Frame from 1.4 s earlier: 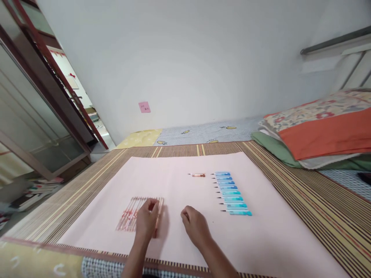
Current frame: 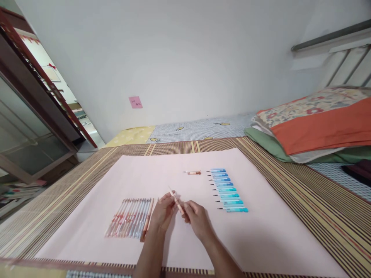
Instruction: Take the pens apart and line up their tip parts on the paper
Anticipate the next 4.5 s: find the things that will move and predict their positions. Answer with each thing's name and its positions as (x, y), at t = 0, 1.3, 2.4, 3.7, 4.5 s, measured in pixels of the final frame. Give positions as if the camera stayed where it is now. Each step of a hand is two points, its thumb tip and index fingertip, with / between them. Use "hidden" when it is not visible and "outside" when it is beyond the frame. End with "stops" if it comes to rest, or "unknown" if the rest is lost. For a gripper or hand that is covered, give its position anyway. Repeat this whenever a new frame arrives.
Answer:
peach pen with brown end (barrel): (179, 205) (196, 199) (199, 197) (200, 196) (202, 196)
left hand: (176, 197)/(174, 193) (186, 203)/(184, 216) (191, 204)/(190, 214) (186, 202)/(189, 216) (187, 201)/(188, 214)
right hand: (183, 201)/(181, 210) (190, 197)/(192, 206) (192, 197)/(189, 204) (195, 197)/(190, 200) (198, 194)/(194, 196)

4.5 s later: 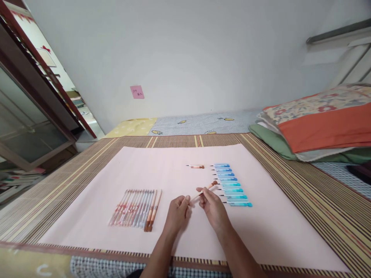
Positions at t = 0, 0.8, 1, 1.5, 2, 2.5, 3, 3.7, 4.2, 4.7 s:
peach pen with brown end (barrel): (207, 189) (200, 193) (193, 197) (183, 207) hidden hidden hidden hidden hidden hidden
translucent pen tip section: (191, 202) hidden hidden hidden (185, 197) (184, 194) (191, 191) (191, 195) (192, 191) (193, 174)
white pen refill with dark tip: hidden (186, 185) (188, 186) (191, 188) (198, 192) (202, 190) (209, 183) (191, 199) (188, 198) (188, 196)
left hand: (191, 194)/(191, 206) (180, 191)/(181, 196) (182, 191)/(182, 197) (183, 191)/(183, 199) (191, 196)/(187, 198) (187, 194)/(188, 194) (186, 193)/(189, 192) (192, 194)/(195, 197) (190, 193)/(192, 194) (189, 193)/(190, 191)
right hand: (203, 187)/(197, 189) (197, 192)/(192, 196) (189, 198)/(185, 204) (181, 203)/(178, 219) (205, 188)/(204, 184) (218, 184)/(217, 186) (221, 185)/(221, 188) (201, 194)/(196, 193) (201, 189)/(200, 194) (202, 174)/(199, 176)

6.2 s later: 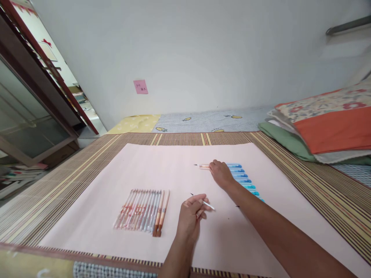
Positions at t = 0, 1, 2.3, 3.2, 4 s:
white pen refill with dark tip: (203, 202) (204, 201) (198, 197) (205, 169) (204, 169)
right hand: (211, 167)/(211, 169) (211, 167)/(211, 169) (210, 203)/(211, 207) (214, 169)/(213, 171) (214, 171)/(214, 172)

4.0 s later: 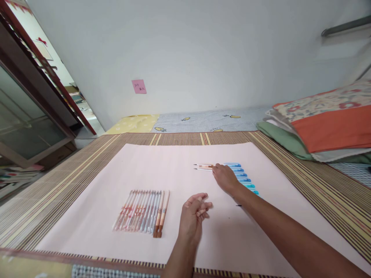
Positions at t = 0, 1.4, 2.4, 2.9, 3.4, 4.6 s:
peach pen with brown end (barrel): hidden hidden hidden (200, 209) (197, 203) (208, 178)
left hand: (203, 196)/(204, 195) (204, 196)/(205, 196) (204, 197)/(206, 197) (191, 189)/(198, 193) (186, 188)/(192, 188) (199, 193)/(196, 193)
right hand: (214, 171)/(213, 172) (209, 168)/(206, 163) (202, 171)/(202, 164) (213, 169)/(210, 169) (200, 206)/(195, 205) (210, 176)/(210, 180)

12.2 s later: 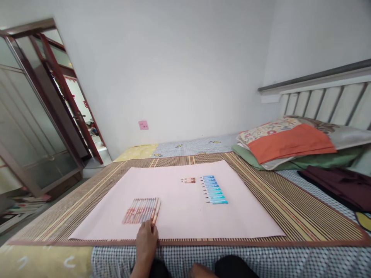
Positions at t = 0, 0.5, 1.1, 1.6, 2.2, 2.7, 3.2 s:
peach pen with brown end: (157, 214) (163, 202) (183, 189) (185, 187) (188, 190) stops
left hand: (153, 225)/(154, 227) (165, 214)/(162, 215) (181, 191)/(179, 190) (176, 193)/(175, 192) (182, 192)/(182, 194) stops
right hand: outside (179, 246)/(180, 253) (183, 192)/(181, 193) (186, 186)/(185, 189) stops

